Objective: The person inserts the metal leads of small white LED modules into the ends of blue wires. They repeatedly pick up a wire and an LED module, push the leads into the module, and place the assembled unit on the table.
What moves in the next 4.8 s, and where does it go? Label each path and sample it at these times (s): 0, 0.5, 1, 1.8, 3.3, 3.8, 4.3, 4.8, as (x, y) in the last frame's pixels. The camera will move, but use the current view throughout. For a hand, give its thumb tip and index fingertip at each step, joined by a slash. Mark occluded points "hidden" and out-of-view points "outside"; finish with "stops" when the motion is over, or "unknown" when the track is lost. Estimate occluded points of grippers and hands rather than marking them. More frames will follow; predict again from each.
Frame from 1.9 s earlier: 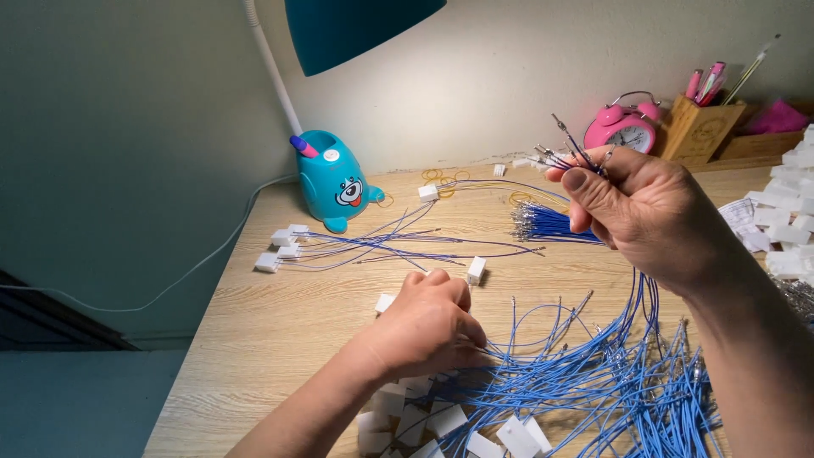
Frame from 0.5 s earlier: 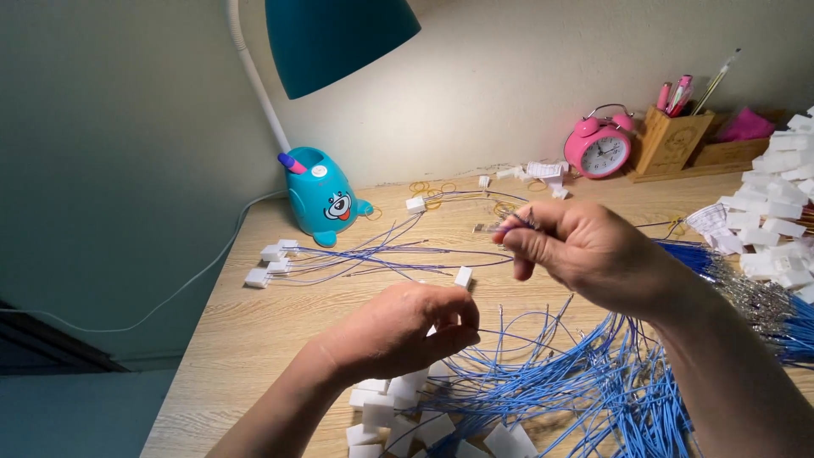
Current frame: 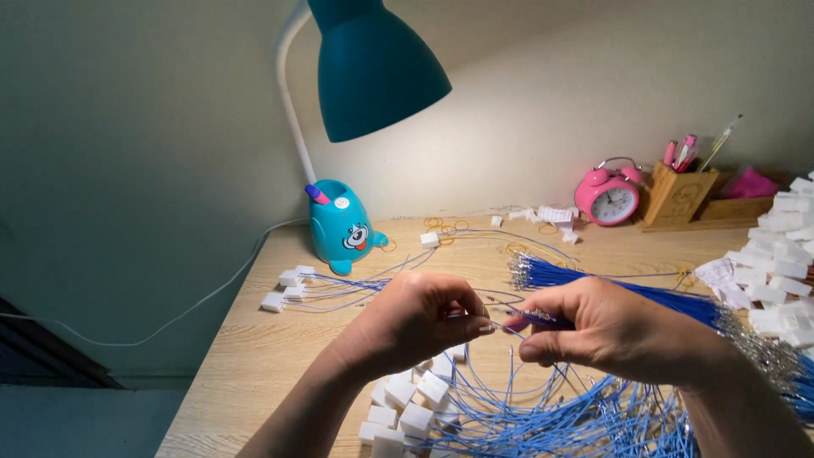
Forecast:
small bunch of dark blue wires: (549, 321) (551, 245) (563, 249) (524, 266) (531, 266) (520, 273) (509, 277) (510, 270)
white plastic module with blue wire: hidden (427, 284) (439, 269) (453, 278) (457, 278) (466, 280) (462, 279) (446, 276)
left hand: (491, 328)/(477, 331) (446, 261)/(453, 267) (452, 288)/(459, 257) (464, 287)/(465, 265) (458, 288)/(463, 263) (465, 290)/(472, 271) (462, 289)/(468, 271) (449, 284)/(454, 262)
right hand: (519, 353)/(504, 345) (526, 254)/(522, 265) (541, 259)/(538, 266) (513, 266)/(526, 289) (509, 275)/(516, 289) (500, 282)/(506, 289) (490, 284)/(499, 296) (497, 278)/(485, 287)

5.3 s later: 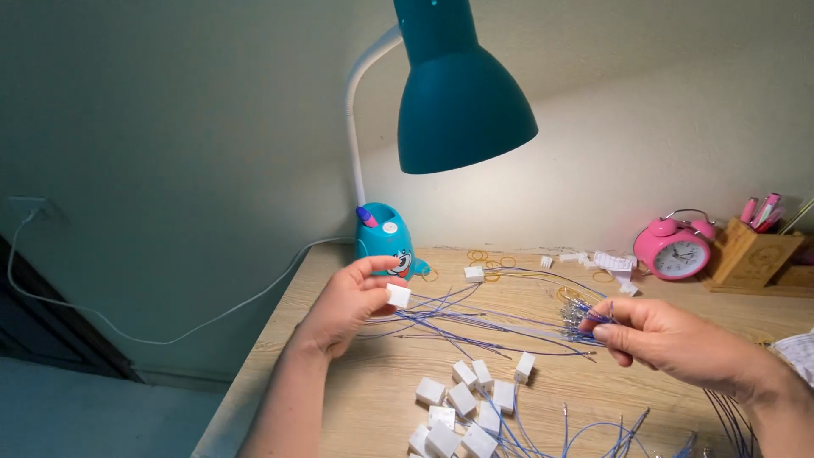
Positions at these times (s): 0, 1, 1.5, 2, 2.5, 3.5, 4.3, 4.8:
small bunch of dark blue wires: (600, 321) (625, 282) outside outside (813, 411) (668, 417) (674, 271) (570, 309)
white plastic module with blue wire: (397, 296) (330, 318) (319, 347) stops
white plastic module with blue wire: hidden hidden hidden hidden hidden (440, 284) (505, 327) (514, 324)
left hand: (396, 296)/(403, 267) (320, 287)/(333, 273) (514, 430)/(515, 416) outside outside (471, 298)/(483, 282) (523, 348)/(522, 308) (505, 315)/(513, 302)
right hand: (597, 329)/(579, 338) (615, 288)/(615, 302) (764, 275)/(748, 270) outside unknown

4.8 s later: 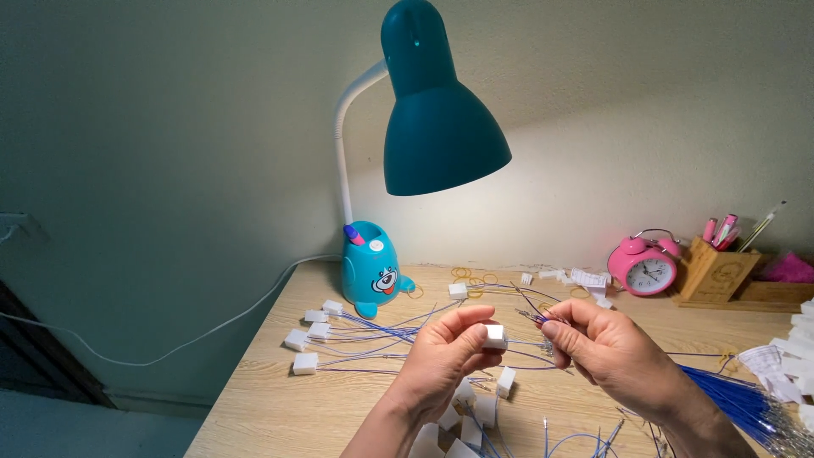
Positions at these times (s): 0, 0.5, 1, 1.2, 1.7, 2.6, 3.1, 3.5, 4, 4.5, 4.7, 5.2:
small bunch of dark blue wires: (546, 321) (532, 340) (546, 350) (553, 342) (573, 326) (572, 319) (585, 324) (577, 332) (575, 336) (564, 336) (560, 339) (555, 342)
white plastic module with blue wire: (493, 336) (490, 334) (491, 352) (492, 356) (493, 343) (498, 338) (499, 344) (504, 347) stops
left hand: (485, 328)/(493, 315) (481, 326)/(496, 322) (499, 326)/(499, 344) (500, 330)/(500, 347) (500, 348)/(489, 316) (495, 352)/(499, 319) (498, 353)/(496, 324) (502, 360)/(508, 332) stops
right hand: (546, 325)/(539, 335) (533, 340)/(540, 365) (524, 358)/(516, 357) (525, 347)/(530, 365) (547, 326)/(555, 347) (550, 321)/(549, 334) (564, 324)/(561, 340) (551, 333)/(550, 344) (546, 337)/(548, 343) (539, 343)/(543, 350) (536, 343)/(540, 352) (532, 343)/(537, 352)

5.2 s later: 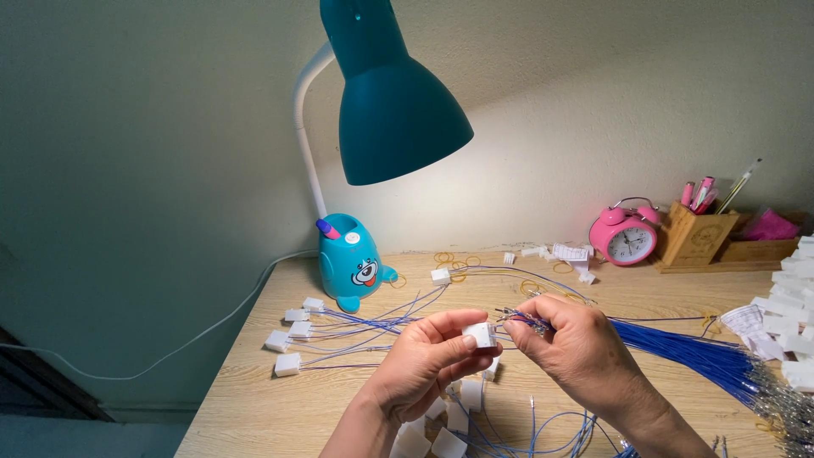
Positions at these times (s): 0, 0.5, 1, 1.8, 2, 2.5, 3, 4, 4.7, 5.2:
small bunch of dark blue wires: (533, 323) (523, 327) (522, 328) (483, 304) (512, 295) (647, 277) outside (544, 390) (486, 425) (521, 392)
white plastic module with blue wire: (480, 336) (480, 337) (477, 339) (288, 306) (293, 323) (284, 338) stops
white plastic module with blue wire: (491, 369) (491, 369) (491, 369) (491, 369) (491, 369) (493, 363) (496, 358) (519, 362) stops
left hand: (477, 341)/(484, 319) (480, 341)/(487, 321) (476, 341)/(482, 320) (288, 304)/(301, 293) (292, 310)/(298, 294) (506, 375)/(496, 349) (509, 373)/(501, 344) (475, 420)/(480, 412) outside (466, 373)/(473, 342)
right hand: (510, 326)/(516, 334) (502, 330)/(505, 334) (498, 332)/(499, 344) (484, 304)/(490, 322) (516, 292)/(521, 311) (633, 301)/(615, 283) outside/(782, 298) (541, 402)/(549, 419) (476, 435)/(496, 442) (507, 405)/(512, 420)

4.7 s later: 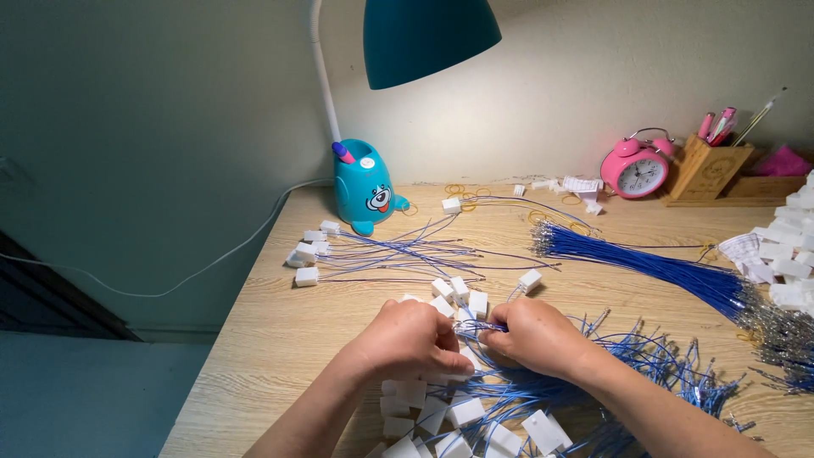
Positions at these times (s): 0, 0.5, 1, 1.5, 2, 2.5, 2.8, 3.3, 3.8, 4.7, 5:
small bunch of dark blue wires: (491, 327) (527, 293) (560, 306) (686, 220) outside (575, 222) (537, 227) (550, 230) (572, 222) (555, 236) (548, 241)
white plastic module with blue wire: hidden (465, 261) (459, 167) (433, 118) (532, 260) (499, 223) (495, 228) (490, 236) (484, 243) (495, 247) (502, 248)
white plastic module with blue wire: hidden hidden (459, 202) (446, 171) (507, 264) (540, 313) stops
left hand: (471, 365)/(450, 359) (480, 272)/(485, 252) (473, 173)/(471, 172) (452, 122)/(456, 118) (542, 261)/(534, 259) (516, 221)/(514, 196) (505, 227)/(507, 227) (505, 235)/(504, 242) (490, 239)/(490, 226) (489, 245)/(504, 232) (496, 247)/(503, 233)
right hand: (482, 335)/(499, 341) (514, 304)/(517, 317) (549, 314)/(532, 331) (660, 220)/(623, 228) outside/(811, 180) (569, 231)/(548, 252) (530, 237)/(516, 262) (525, 236)/(548, 259) (545, 233)/(548, 238) (538, 243)/(546, 248) (531, 246)/(540, 250)

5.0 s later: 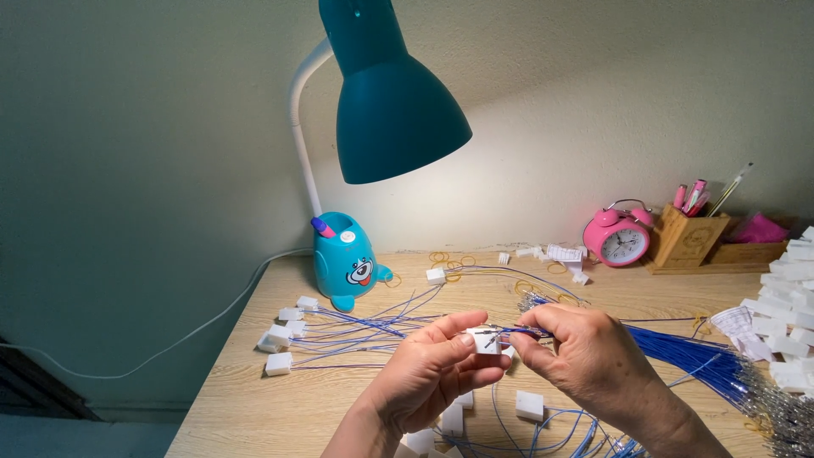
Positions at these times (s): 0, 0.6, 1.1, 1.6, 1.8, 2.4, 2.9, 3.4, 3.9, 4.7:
right hand: (515, 339)/(524, 342) (512, 340)/(524, 345) (508, 337)/(518, 340) (509, 336)/(512, 345) (509, 336)/(511, 341) (509, 340)/(514, 347) (502, 339)/(508, 345) (506, 339)/(509, 348) (504, 340)/(505, 341) (505, 340)/(507, 342)

